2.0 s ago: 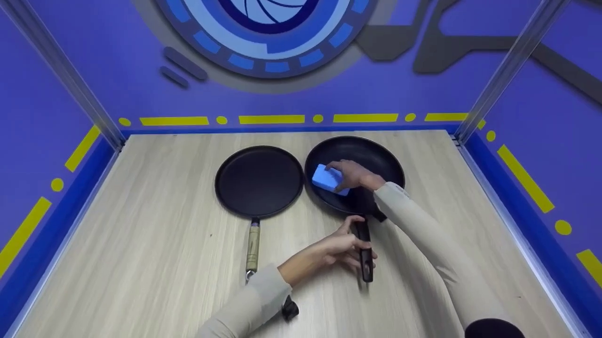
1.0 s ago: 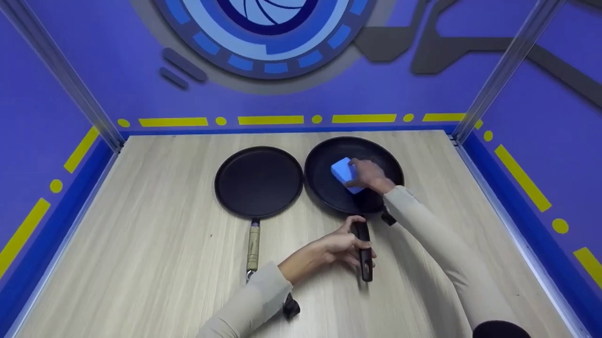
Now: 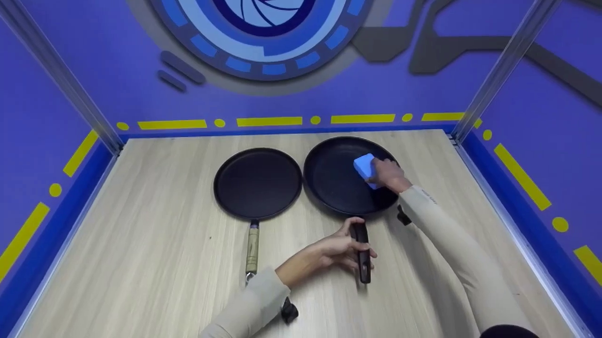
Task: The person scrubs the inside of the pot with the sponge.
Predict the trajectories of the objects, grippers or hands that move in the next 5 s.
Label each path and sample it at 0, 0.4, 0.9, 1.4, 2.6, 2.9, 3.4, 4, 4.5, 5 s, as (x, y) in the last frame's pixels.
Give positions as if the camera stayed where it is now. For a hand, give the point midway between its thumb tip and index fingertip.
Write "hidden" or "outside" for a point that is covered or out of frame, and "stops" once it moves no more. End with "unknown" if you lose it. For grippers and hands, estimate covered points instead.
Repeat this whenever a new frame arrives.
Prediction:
blue sponge: (369, 171) (348, 187) (329, 190) (367, 191) (326, 166) (334, 154) (369, 152) (397, 187) (378, 203) (331, 193)
right hand: (373, 176) (353, 191) (335, 199) (373, 194) (329, 173) (337, 160) (374, 160) (398, 189) (373, 206) (331, 191)

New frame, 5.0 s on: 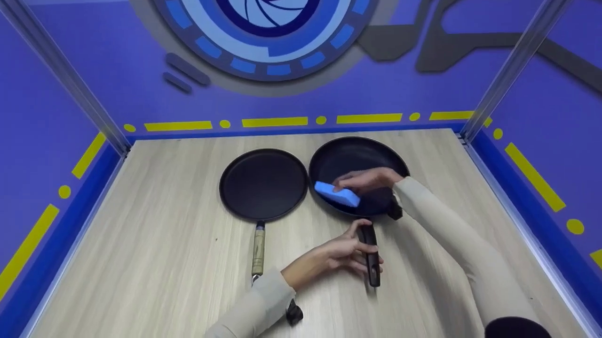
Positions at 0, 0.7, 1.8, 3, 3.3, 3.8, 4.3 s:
blue sponge: (337, 194) (344, 154) (354, 199) (341, 166) (347, 166) (346, 168) (350, 173)
right hand: (337, 192) (343, 155) (356, 205) (343, 168) (349, 169) (348, 171) (353, 176)

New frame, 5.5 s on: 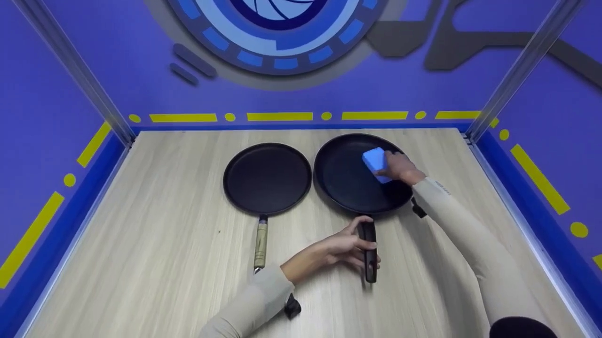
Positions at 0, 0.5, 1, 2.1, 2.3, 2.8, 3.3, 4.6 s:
blue sponge: (378, 164) (346, 185) (366, 173) (374, 183) (375, 184) (348, 193) (365, 187) (436, 190)
right hand: (382, 168) (354, 187) (373, 177) unknown

